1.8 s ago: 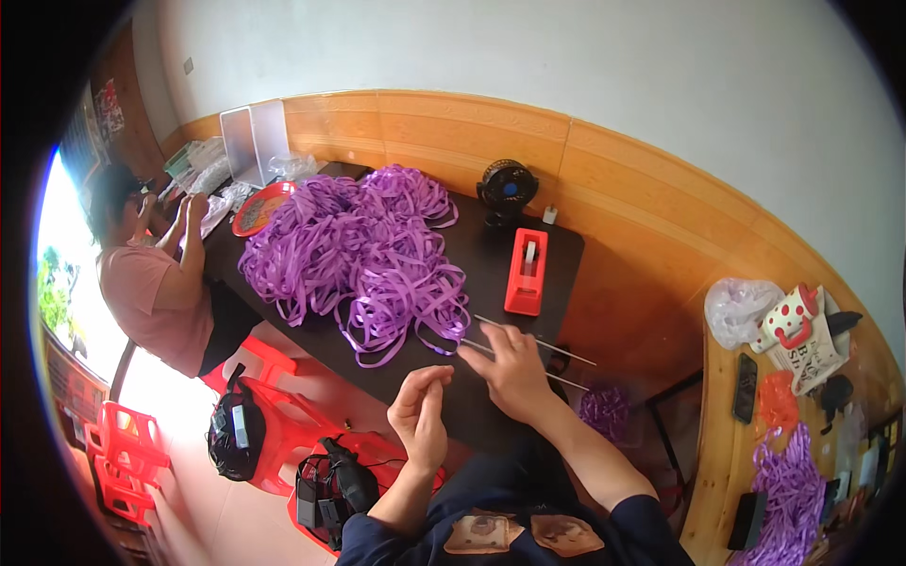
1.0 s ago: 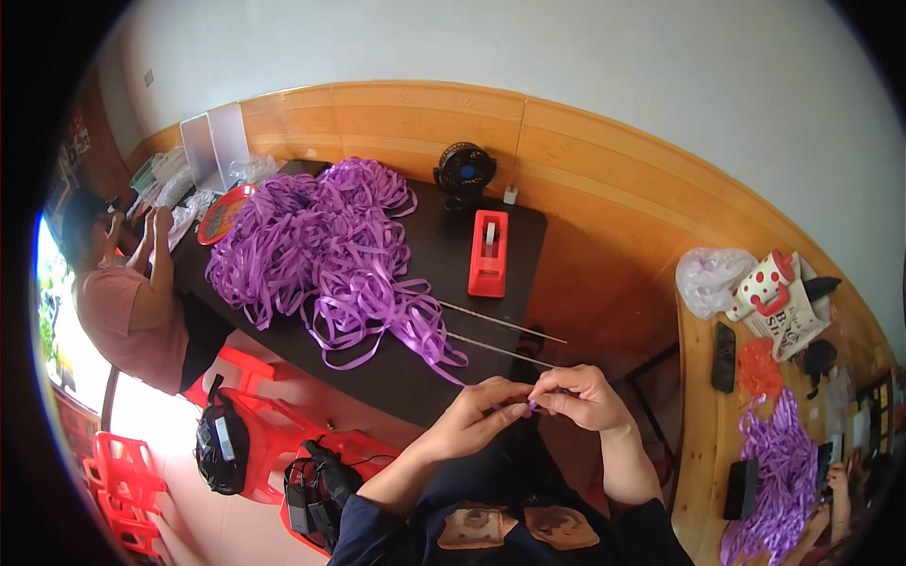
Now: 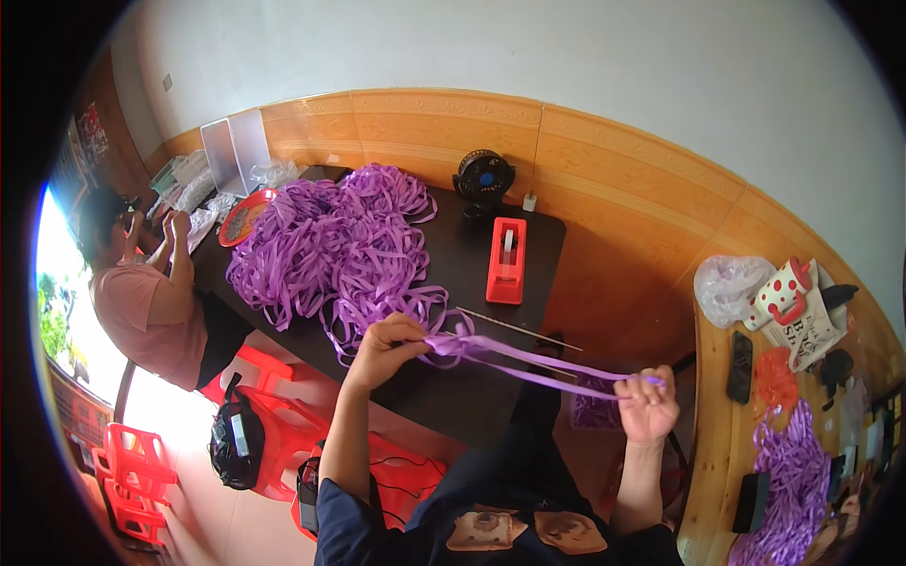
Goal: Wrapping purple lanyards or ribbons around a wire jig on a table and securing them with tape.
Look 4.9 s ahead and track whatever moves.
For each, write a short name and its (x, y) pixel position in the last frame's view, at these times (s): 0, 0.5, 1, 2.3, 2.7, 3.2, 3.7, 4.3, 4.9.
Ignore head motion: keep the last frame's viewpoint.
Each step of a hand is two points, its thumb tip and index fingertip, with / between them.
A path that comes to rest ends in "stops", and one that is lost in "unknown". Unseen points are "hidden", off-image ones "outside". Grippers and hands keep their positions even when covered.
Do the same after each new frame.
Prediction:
purple ribbon lanyard: (559, 374) (553, 358) (579, 385) (609, 399) (538, 423) (578, 401) (594, 399) (580, 403) (578, 384)
tangled clump of purple ribbons: (442, 342) (396, 292) hidden hidden hidden hidden hidden hidden hidden
left hand: (427, 347)/(426, 343) (344, 245)/(352, 255) (483, 308)/(493, 295) (606, 420)/(619, 424) (602, 383)/(605, 392) (579, 399)/(580, 399) (574, 427)/(574, 428) (559, 420)/(567, 424) (586, 342)/(602, 303)
right hand: (663, 385)/(663, 388) (649, 381)/(646, 381) (628, 397)/(624, 399) (627, 373)/(628, 377) (606, 406)/(602, 370) (600, 397)/(601, 388) (614, 371)/(615, 371) (607, 378)/(612, 378) (551, 460)/(555, 452)

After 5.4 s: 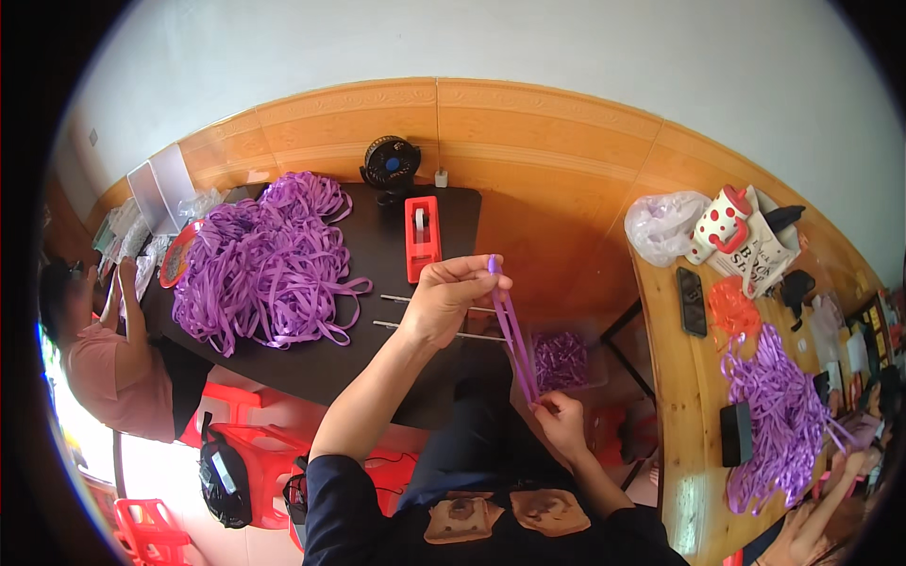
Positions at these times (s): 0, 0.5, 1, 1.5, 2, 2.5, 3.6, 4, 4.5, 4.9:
purple ribbon lanyard: (515, 340) (513, 336) (530, 356) (495, 407) (500, 401) (507, 396) (486, 361) (492, 363) (487, 363) (483, 359)
left hand: (489, 280)/(499, 262) (491, 293)/(503, 270) (512, 330)/(531, 314) (533, 367)/(542, 376) (529, 367)/(533, 374) (520, 378)/(518, 387) (286, 330)/(288, 328) (295, 328)/(301, 326) (306, 328)/(310, 327) (311, 330)/(307, 321)
right hand: (535, 406)/(537, 405) (535, 407)/(535, 407) (560, 396)/(562, 387) (539, 374)/(532, 354) (542, 369)/(542, 351) (553, 385)/(552, 379) (713, 360)/(709, 356) (711, 363)/(707, 359) stops

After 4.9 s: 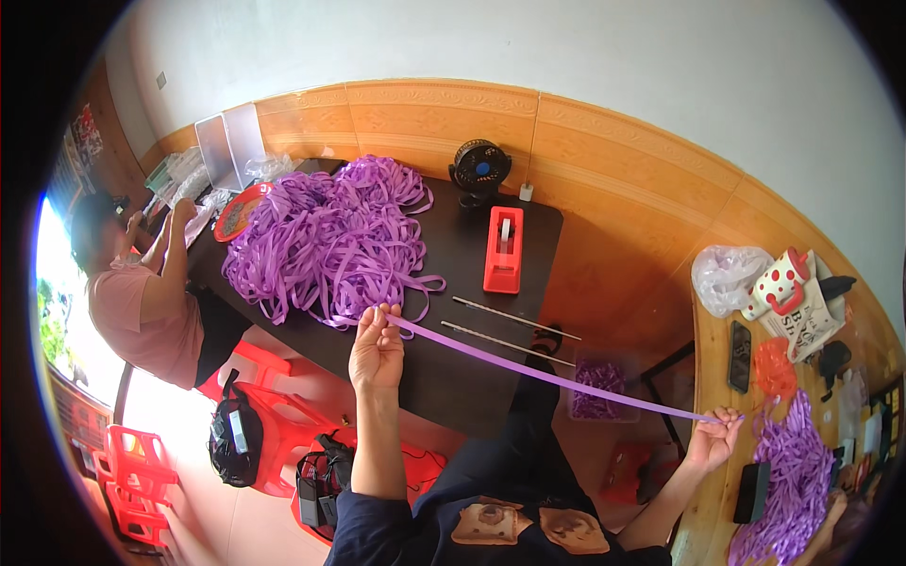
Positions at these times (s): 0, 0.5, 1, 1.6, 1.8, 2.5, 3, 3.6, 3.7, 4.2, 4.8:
purple ribbon lanyard: (545, 378) (547, 387) (580, 434) (568, 440) (565, 441) (559, 447) (550, 453) (541, 459) (540, 460) (585, 431) (572, 403)
left hand: (374, 316)/(372, 307) (373, 319)/(375, 303) (553, 418)/(557, 392) (565, 429)/(572, 423) (564, 430)/(568, 425) (559, 440)/(561, 442) (560, 445)/(559, 447) (557, 454)/(555, 449) (559, 456)/(557, 450) (565, 435)/(568, 426) (576, 406)/(579, 409)
right hand: (743, 421)/(739, 416) (740, 423)/(738, 418) (648, 418)/(648, 412) (584, 430)/(587, 420) (582, 434)/(584, 423) (575, 442)/(578, 438) (571, 451)/(580, 444) (574, 453)/(578, 451) (573, 454)/(577, 452) (602, 433)/(604, 419) (596, 363)/(595, 358)

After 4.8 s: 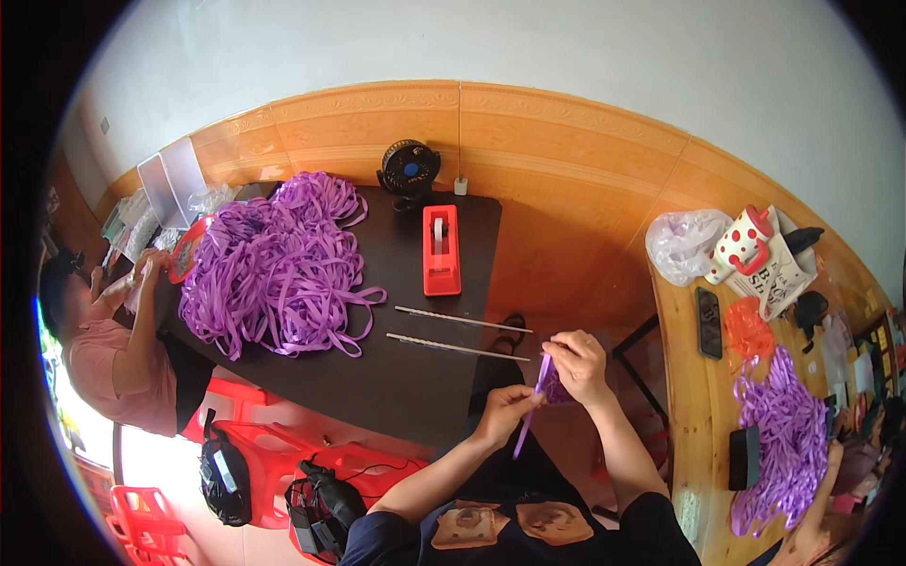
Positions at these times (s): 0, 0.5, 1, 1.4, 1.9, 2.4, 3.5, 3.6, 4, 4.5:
purple ribbon lanyard: (535, 396) (507, 337) (506, 375) (499, 398) (494, 408) (496, 402) (500, 394) (500, 392) stops
left hand: (541, 399)/(545, 401) (510, 355)/(513, 349) (507, 420)/(514, 416) (492, 450)/(499, 446) (488, 446)/(489, 439) (492, 437)/(495, 429) (493, 432)/(497, 434) (494, 432)/(497, 432) (493, 433)/(498, 434) (489, 439)/(497, 439)
right hand: (553, 353)/(550, 348) (513, 316)/(511, 309) (503, 402)/(502, 396) (490, 465)/(485, 465) (480, 491)/(475, 488) (482, 488)/(475, 483) (501, 470)/(507, 466) (525, 428)/(526, 423) (504, 402)/(497, 389) (499, 406)/(497, 396)

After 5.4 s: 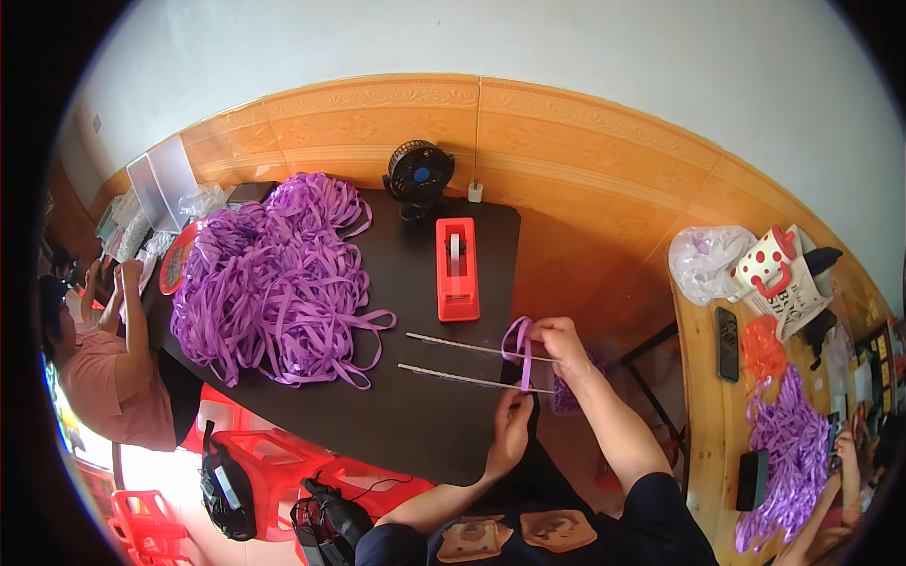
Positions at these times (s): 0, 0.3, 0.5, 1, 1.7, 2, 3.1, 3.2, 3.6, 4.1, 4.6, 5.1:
purple ribbon lanyard: (524, 351) (523, 372) (521, 370) (517, 392) (521, 405) (521, 406) (531, 353) (530, 356) (527, 353) (521, 369) stops
left hand: (530, 403)/(528, 384) (523, 373)/(517, 356) (524, 380)/(532, 379) (512, 438)/(521, 437) (511, 459)/(516, 459) (510, 461)/(512, 462) (528, 407)/(524, 390) (526, 398)/(522, 383) (524, 390)/(516, 374) (522, 366)/(520, 352) (518, 367)/(524, 360) (530, 391)/(532, 388)
right hand: (530, 332)/(526, 336) (527, 370)/(521, 374) (523, 391)/(518, 392) (543, 424)/(545, 417) (524, 437)/(520, 430) (522, 442)/(519, 439) (531, 323)/(540, 333) (528, 330)/(536, 341) (527, 320)/(531, 330) (522, 349)/(516, 352) (522, 391)/(518, 374) (519, 391)/(512, 395)

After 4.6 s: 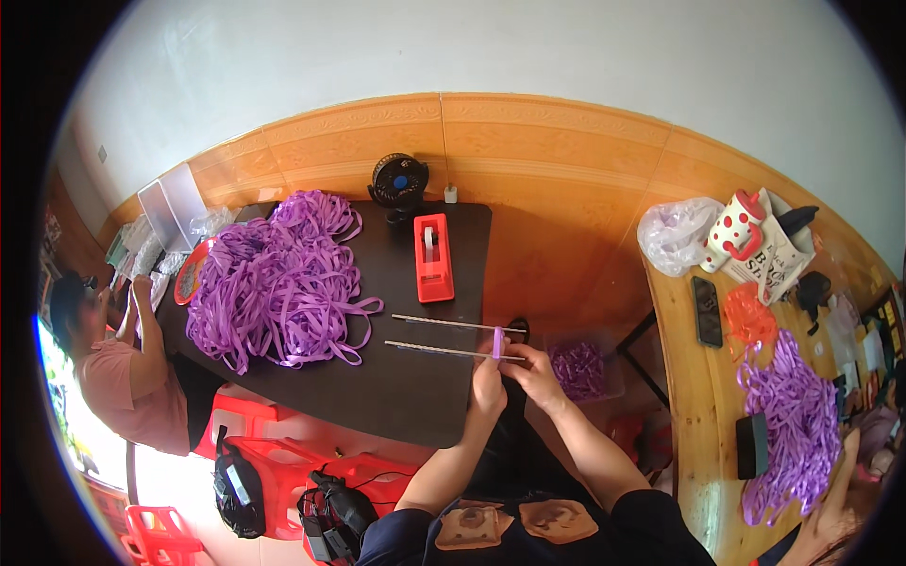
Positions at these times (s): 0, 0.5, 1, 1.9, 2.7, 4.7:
left hand: (498, 346)/(504, 340) (508, 364)/(510, 362) (470, 350)/(504, 362) (470, 344)/(509, 354) (471, 348)/(517, 350) (473, 353)/(514, 354)
right hand: (503, 368)/(498, 353) (500, 367)/(493, 371) (500, 369)/(496, 377) (439, 260)/(441, 269) (448, 288)/(451, 297) (498, 345)/(514, 347)

